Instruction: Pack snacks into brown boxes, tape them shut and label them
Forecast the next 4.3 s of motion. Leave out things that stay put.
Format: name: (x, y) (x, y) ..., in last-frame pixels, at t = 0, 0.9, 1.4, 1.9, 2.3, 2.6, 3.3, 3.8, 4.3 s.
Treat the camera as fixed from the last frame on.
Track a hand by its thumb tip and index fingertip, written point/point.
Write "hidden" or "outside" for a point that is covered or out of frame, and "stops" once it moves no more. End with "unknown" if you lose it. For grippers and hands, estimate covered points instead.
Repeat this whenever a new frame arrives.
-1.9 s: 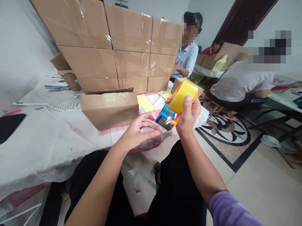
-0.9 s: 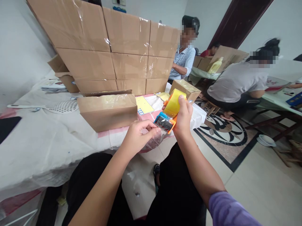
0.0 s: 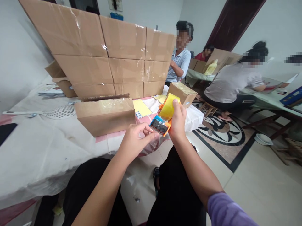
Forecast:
orange and blue tape dispenser with yellow roll: (166, 114) (166, 115) (173, 106) (168, 114) (171, 109) stops
small brown cardboard box: (106, 116) (106, 116) (106, 116) (106, 116) (106, 116) (106, 116) (133, 121) (136, 121) (133, 121)
strip of clear tape: hidden hidden (144, 137) (135, 126) (132, 123) (153, 106) (140, 100) (138, 108) (135, 109)
left hand: (157, 134)/(152, 137) (156, 133)/(150, 136) (151, 127)/(145, 132) (137, 122)/(132, 124) (131, 120)/(129, 117) (90, 111)/(72, 107) (109, 115)/(111, 112) stops
right hand: (175, 99)/(168, 104) (175, 101)/(170, 104) (175, 98)/(172, 99) (165, 105)/(167, 106) (130, 129)/(132, 131) (156, 104)/(155, 111) (140, 93)/(144, 101) (139, 106)/(147, 111) (138, 111)/(145, 106)

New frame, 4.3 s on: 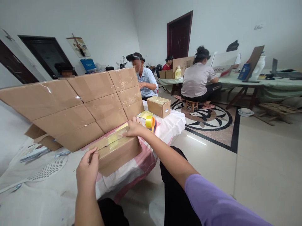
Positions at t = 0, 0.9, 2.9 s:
small brown cardboard box: (116, 150) (119, 151) (169, 110)
left hand: (97, 151)/(97, 148) (97, 152)/(99, 149) (113, 149)/(107, 150)
right hand: (122, 137)/(128, 129) (124, 135)/(127, 131) (174, 115)/(187, 103)

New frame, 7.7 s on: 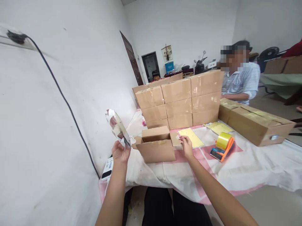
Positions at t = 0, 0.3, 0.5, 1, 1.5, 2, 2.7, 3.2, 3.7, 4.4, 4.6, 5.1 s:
orange and blue tape dispenser with yellow roll: (223, 146) (223, 146) (223, 146) (223, 146) (223, 146) (223, 146) (223, 146) (223, 146) (218, 144) (178, 164) (181, 167) (184, 162)
small brown cardboard box: (157, 146) (158, 155) (158, 155) (153, 154) (149, 153) (150, 154) (153, 154) (154, 154) (153, 151) (151, 155) stops
white snack pouch with chocolate pictures: (118, 128) (133, 126) (146, 125) (144, 134) (149, 149) hidden hidden hidden hidden hidden hidden hidden
right hand: (182, 137)/(180, 137) (169, 126)/(168, 124) (149, 126)/(151, 118) (150, 137)/(147, 130) (154, 149)/(151, 144) (178, 136)/(174, 134) (168, 137)/(166, 133) (228, 143)/(242, 140) (216, 145)/(221, 147) (180, 163)/(177, 159) (182, 167)/(178, 165) (190, 162)/(185, 162)

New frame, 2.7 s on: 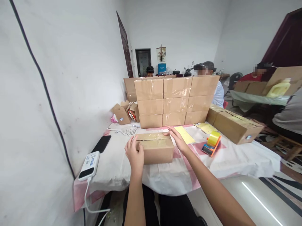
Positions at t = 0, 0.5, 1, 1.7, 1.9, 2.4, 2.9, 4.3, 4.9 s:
orange and blue tape dispenser with yellow roll: (212, 144) (212, 144) (209, 141) (178, 158) (180, 161) (183, 157) (187, 157) (200, 147) (200, 144)
strip of clear tape: hidden hidden hidden hidden hidden hidden hidden (149, 160) (168, 160)
left hand: (139, 145)/(138, 135) (163, 151)/(162, 140) (158, 147)/(157, 137) (176, 158)/(177, 165) (182, 169)/(179, 175) (185, 174)/(180, 180) (188, 192)/(183, 200) (150, 159)/(147, 161) (169, 166)/(162, 157)
right hand: (170, 131)/(166, 127) (223, 139)/(234, 137) (209, 141)/(213, 143) (184, 156)/(179, 153) (185, 160)/(180, 159) (193, 155)/(187, 156) (205, 155)/(197, 157) (210, 146)/(209, 143) (176, 166)/(175, 166)

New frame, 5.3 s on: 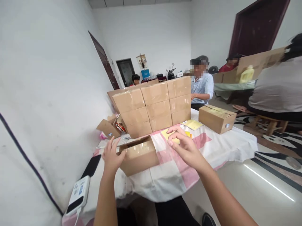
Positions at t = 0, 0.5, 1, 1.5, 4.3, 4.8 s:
small brown cardboard box: (138, 156) (138, 154) (138, 153) (138, 152) (140, 153) (175, 164)
strip of clear tape: (165, 137) (124, 142) (129, 150) (131, 151) hidden hidden
left hand: (122, 149)/(120, 139) (122, 147)/(125, 141) (125, 151)/(119, 140) (127, 151)/(122, 142) (118, 150)/(117, 152) unknown
right hand: (170, 141)/(169, 145) (124, 142)/(125, 144) (128, 145)/(128, 147) (129, 144)/(134, 138) (155, 148)/(153, 142) (187, 197)/(195, 155)

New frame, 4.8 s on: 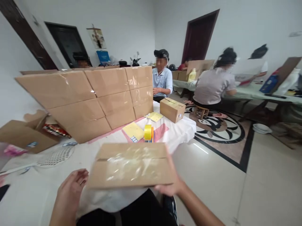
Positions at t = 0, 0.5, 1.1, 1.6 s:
small brown cardboard box: (131, 166) (160, 134) (177, 115) (176, 115)

